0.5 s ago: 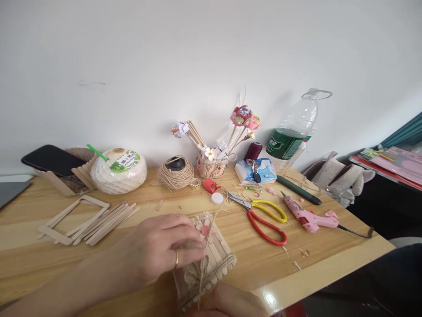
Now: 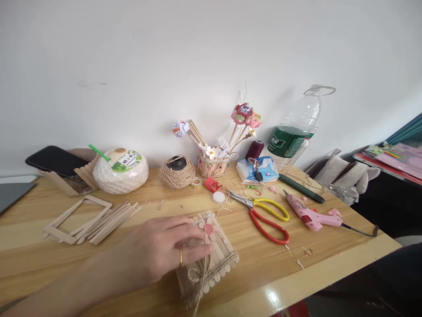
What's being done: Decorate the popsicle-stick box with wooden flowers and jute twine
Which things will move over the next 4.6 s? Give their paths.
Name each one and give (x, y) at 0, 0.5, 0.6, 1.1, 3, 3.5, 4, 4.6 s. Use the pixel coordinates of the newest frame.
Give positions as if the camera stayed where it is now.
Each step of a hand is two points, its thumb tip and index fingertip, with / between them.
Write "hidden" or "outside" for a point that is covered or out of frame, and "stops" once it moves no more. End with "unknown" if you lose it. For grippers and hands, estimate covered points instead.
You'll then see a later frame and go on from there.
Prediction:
popsicle-stick box with twine and flower: (206, 256) (205, 256) (205, 256) (202, 255) (263, 229) (264, 230) (261, 229) (261, 228)
pink hot glue gun: (309, 217) (309, 217) (309, 217) (309, 217) hidden outside outside (337, 187)
left hand: (192, 252)/(211, 250) (202, 250)/(187, 250) (202, 251)/(188, 250) (200, 251)/(193, 252) (263, 262)/(264, 225) (255, 256)/(266, 224) (258, 260)/(264, 223) (259, 260)/(260, 223)

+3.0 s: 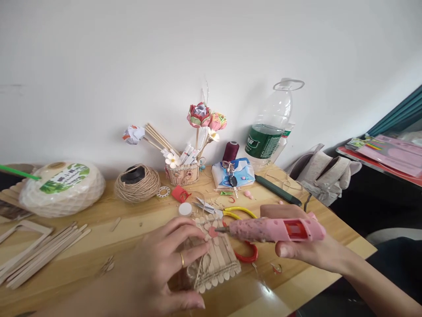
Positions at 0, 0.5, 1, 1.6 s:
pink hot glue gun: hidden outside hidden (255, 210)
left hand: (202, 302)/(211, 250) (197, 292)/(214, 249) (198, 299)/(211, 248) (197, 300)/(207, 248)

